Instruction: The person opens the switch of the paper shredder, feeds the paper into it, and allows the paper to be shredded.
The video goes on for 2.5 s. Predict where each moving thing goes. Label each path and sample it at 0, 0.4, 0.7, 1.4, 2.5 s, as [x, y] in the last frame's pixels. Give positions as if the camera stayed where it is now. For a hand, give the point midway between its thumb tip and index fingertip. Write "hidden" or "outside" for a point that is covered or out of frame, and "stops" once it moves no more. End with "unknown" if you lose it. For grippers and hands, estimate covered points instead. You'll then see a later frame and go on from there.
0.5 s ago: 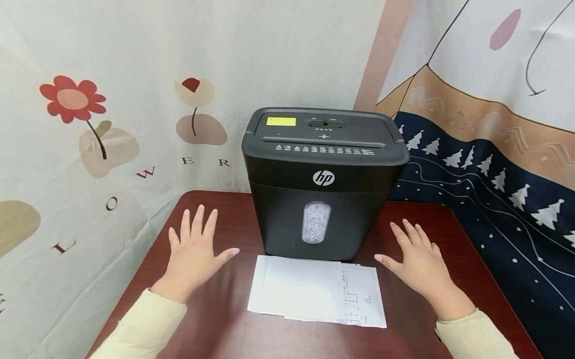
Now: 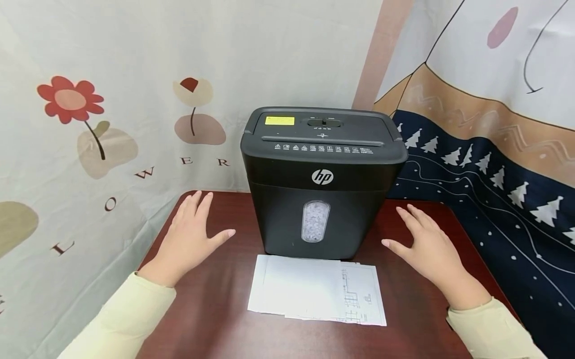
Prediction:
left hand: [212, 213] [217, 193] [218, 176] [233, 134] [281, 106]
right hand: [386, 227] [391, 213] [401, 200] [397, 178] [376, 168]

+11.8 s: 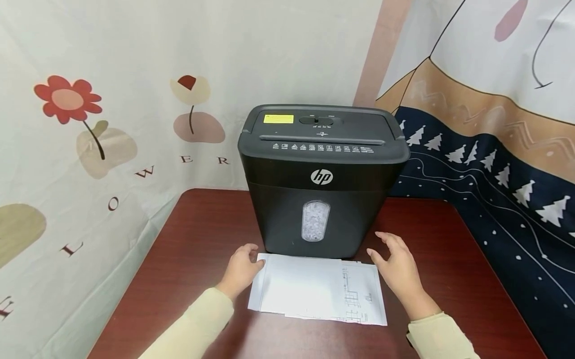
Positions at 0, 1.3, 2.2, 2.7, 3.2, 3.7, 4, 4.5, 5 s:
left hand: [251, 256] [256, 266] [257, 271] [257, 272] [258, 272] [259, 271] [258, 270] stops
right hand: [367, 243] [353, 263] [339, 273] [338, 275] [335, 273] [334, 273] [334, 274] [332, 273] [327, 272]

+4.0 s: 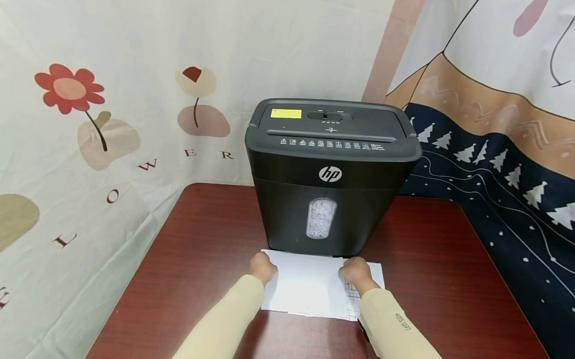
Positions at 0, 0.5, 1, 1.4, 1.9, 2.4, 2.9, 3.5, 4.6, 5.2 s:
blank white paper sheet: [307, 284] [306, 285] [304, 286] [305, 284] [308, 278] [311, 273] [311, 269] [315, 265] [325, 236] [328, 225]
left hand: [261, 267] [260, 265] [259, 264] [260, 263] [262, 259] [262, 257] [259, 253] [260, 245] [257, 220] [252, 207]
right hand: [338, 272] [336, 271] [331, 271] [333, 269] [338, 264] [343, 262] [348, 261] [357, 252] [377, 223] [383, 210]

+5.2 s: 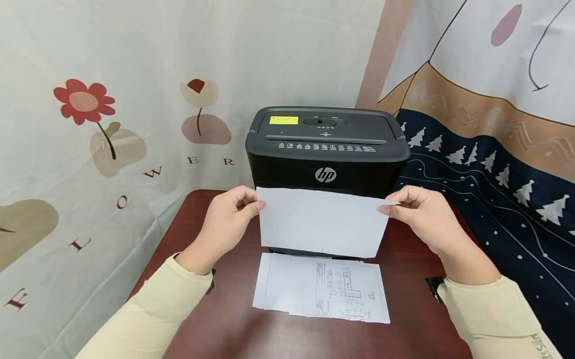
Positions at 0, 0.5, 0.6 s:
blank white paper sheet: [323, 221] [323, 201] [324, 197]
left hand: [253, 206] [247, 186] [245, 183]
right hand: [375, 207] [381, 185] [382, 181]

